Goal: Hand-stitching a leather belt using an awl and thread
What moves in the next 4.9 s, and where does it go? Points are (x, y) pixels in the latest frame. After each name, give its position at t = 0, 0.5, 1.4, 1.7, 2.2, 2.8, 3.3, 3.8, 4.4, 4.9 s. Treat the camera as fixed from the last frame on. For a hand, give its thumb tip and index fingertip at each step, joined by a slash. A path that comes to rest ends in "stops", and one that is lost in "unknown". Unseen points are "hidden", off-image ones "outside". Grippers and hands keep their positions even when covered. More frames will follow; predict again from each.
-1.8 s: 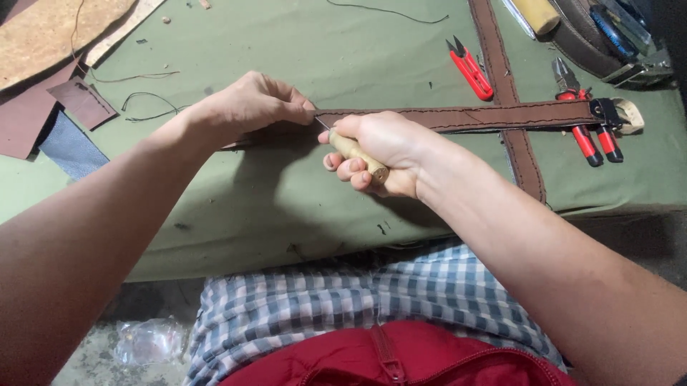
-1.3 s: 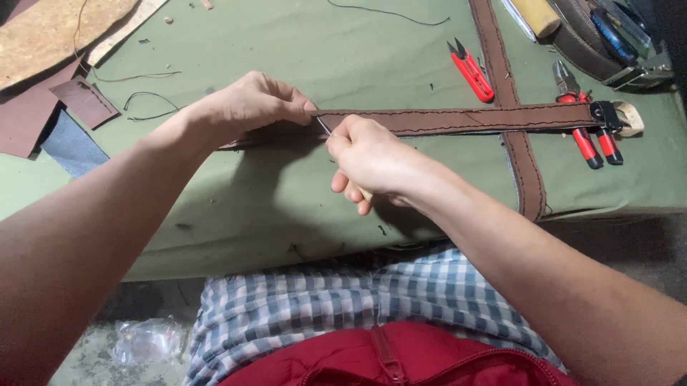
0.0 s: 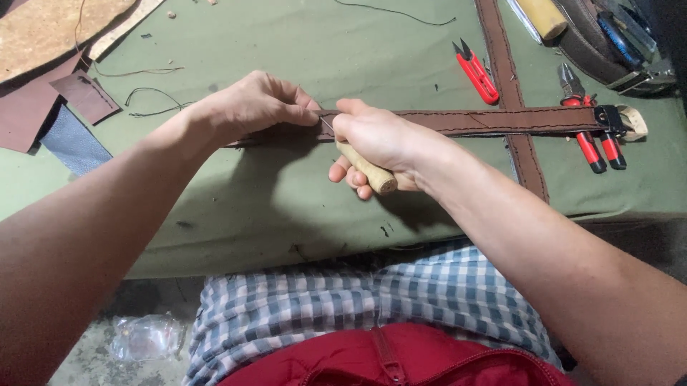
brown and black leather belt with buckle: (427, 121) (427, 121) (430, 118) (427, 120) (425, 120) (429, 117) (433, 116) (434, 116) (426, 125) (457, 121)
wooden-handled awl: (361, 163) (359, 163) (358, 151) (364, 169) (362, 164) (362, 154) (367, 153) (374, 168) (357, 181) (370, 153)
right hand: (337, 133)/(346, 111) (344, 132)/(346, 101) (350, 135)/(326, 126) (331, 127)/(327, 113) (340, 131)/(332, 108) (349, 133)/(329, 130) (351, 133)/(339, 129) (340, 129)/(332, 111) (337, 138)/(332, 132) (332, 128)/(338, 124)

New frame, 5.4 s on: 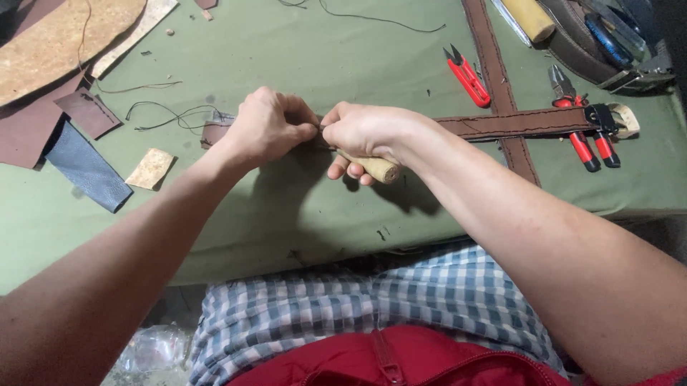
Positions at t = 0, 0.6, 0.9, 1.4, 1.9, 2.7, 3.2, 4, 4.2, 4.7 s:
brown and black leather belt with buckle: (444, 127) (415, 134) (416, 135) (416, 138) (405, 147) (404, 146) (400, 145) (405, 150) (405, 151) (409, 142)
wooden-handled awl: (367, 163) (527, 116) (567, 115) (603, 100) (544, 159) (484, 144) (490, 145) (647, 201) (668, 219) (614, 200)
left hand: (316, 131)/(317, 126) (316, 134)/(315, 135) (303, 145)/(315, 134) (277, 124)/(284, 118) (257, 148)/(274, 137) (370, 166)/(363, 118) (266, 114)/(260, 90) (229, 139)/(225, 123) (221, 128)/(228, 126) (212, 119)/(219, 116)
right hand: (333, 140)/(329, 138) (491, 125)/(482, 115) (546, 133)/(539, 113) (562, 143)/(565, 126) (540, 178)/(532, 161) (444, 151)/(460, 149) (455, 143)/(462, 146) (611, 141)/(613, 159) (634, 143)/(628, 168) (611, 133)/(613, 156)

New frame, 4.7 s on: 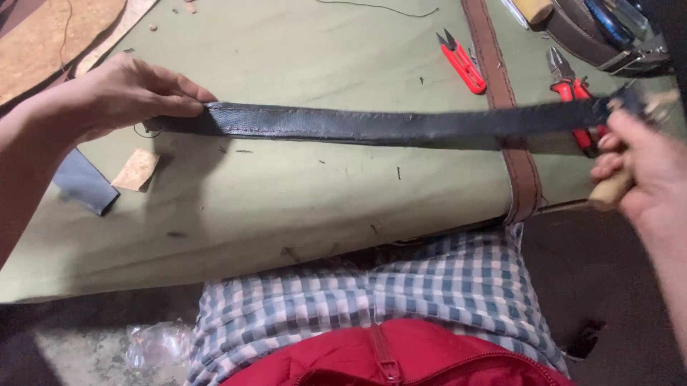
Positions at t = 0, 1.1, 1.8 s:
brown and black leather belt with buckle: (403, 128) (414, 97) (414, 96)
wooden-handled awl: (616, 180) (559, 83) (535, 100)
left hand: (198, 111)/(205, 107) (243, 112)/(246, 109) (242, 112)/(247, 110)
right hand: (613, 110)/(615, 134) (557, 98)/(578, 55) (538, 118)/(536, 86)

